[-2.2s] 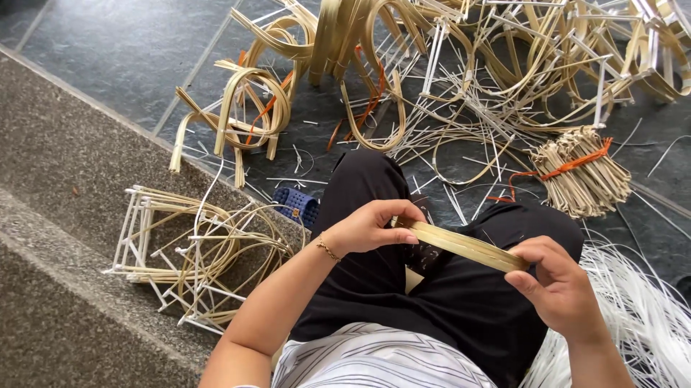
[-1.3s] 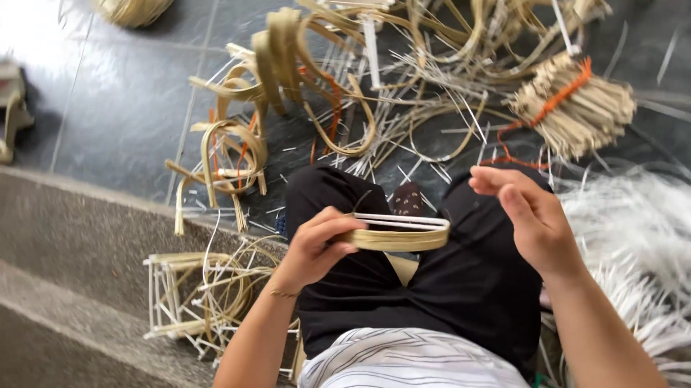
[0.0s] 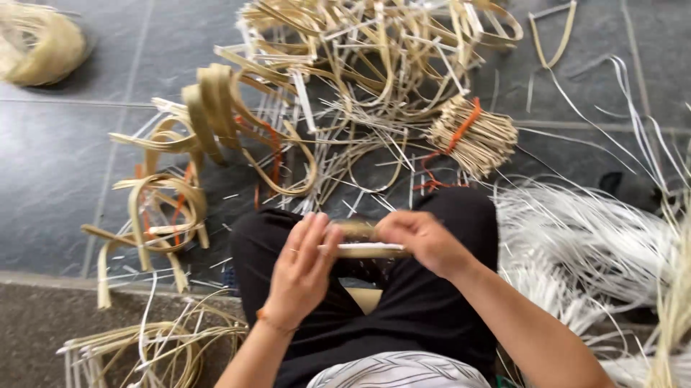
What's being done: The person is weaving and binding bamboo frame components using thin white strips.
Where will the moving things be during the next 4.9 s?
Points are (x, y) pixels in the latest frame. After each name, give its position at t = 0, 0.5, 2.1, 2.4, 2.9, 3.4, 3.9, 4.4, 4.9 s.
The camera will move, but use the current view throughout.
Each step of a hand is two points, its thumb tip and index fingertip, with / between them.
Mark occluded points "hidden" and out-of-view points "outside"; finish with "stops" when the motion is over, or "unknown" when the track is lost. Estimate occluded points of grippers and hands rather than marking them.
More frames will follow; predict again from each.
arched bamboo frame with white crossbar: (362, 235) (372, 216) hidden (413, 214) (367, 242) (375, 207) (435, 150) (322, 241) (327, 242)
arched bamboo frame with white crossbar: (362, 246) (334, 287) hidden hidden hidden hidden hidden hidden hidden
arched bamboo frame with white crossbar: hidden hidden hidden (201, 328) (196, 332) (296, 259) (321, 252) (320, 231) (329, 239)
left hand: (329, 253)/(335, 224) (355, 269)/(329, 187) (112, 343)/(109, 336) (163, 328)/(165, 324) (103, 333)/(95, 322) (231, 259)/(219, 236) (283, 250)/(267, 227) (271, 249)/(262, 228) (280, 246)/(268, 225)
right hand: (388, 225)/(378, 229) (425, 210)/(420, 220) unknown

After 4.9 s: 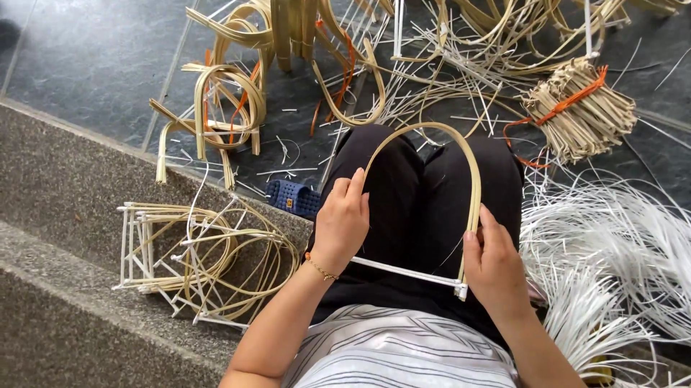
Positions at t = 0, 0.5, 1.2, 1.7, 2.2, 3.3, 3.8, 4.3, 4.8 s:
arched bamboo frame with white crossbar: (419, 205) (421, 198) (423, 194) (424, 191) (419, 186) (451, 192) (441, 200) (452, 202) (463, 194)
arched bamboo frame with white crossbar: (421, 203) (423, 196) (425, 192) (426, 189) (421, 184) (451, 197) (441, 205) (451, 207) (461, 200)
left hand: (367, 196)/(361, 170) (368, 195)/(363, 167) (366, 191)/(361, 164) (363, 188)/(360, 162) (362, 192)/(353, 163) (385, 189)/(390, 172) (377, 194)/(384, 177) (424, 213)/(440, 180) (421, 190)/(428, 171)
right hand: (468, 235)/(480, 206) (469, 233)/(481, 203) (469, 233)/(483, 200) (471, 235)/(485, 203) (474, 235)/(474, 212) (492, 222)/(503, 210) (479, 223)/(493, 207) (466, 216)/(479, 195) (628, 265)/(632, 259)

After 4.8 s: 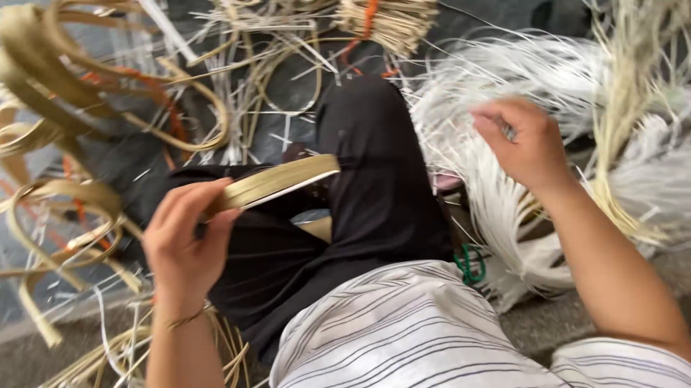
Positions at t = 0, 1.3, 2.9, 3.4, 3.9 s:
arched bamboo frame with white crossbar: (279, 178) (275, 183) (318, 194) (320, 157) (312, 193)
arched bamboo frame with white crossbar: (281, 184) (278, 189) (321, 198) (322, 161) (315, 197)
left hand: (235, 202)/(221, 183) (243, 209)/(229, 185) (311, 144)/(305, 125) (309, 98)/(302, 87) (295, 160)/(287, 134)
right hand: (469, 132)/(472, 122) (499, 180)/(502, 170) unknown

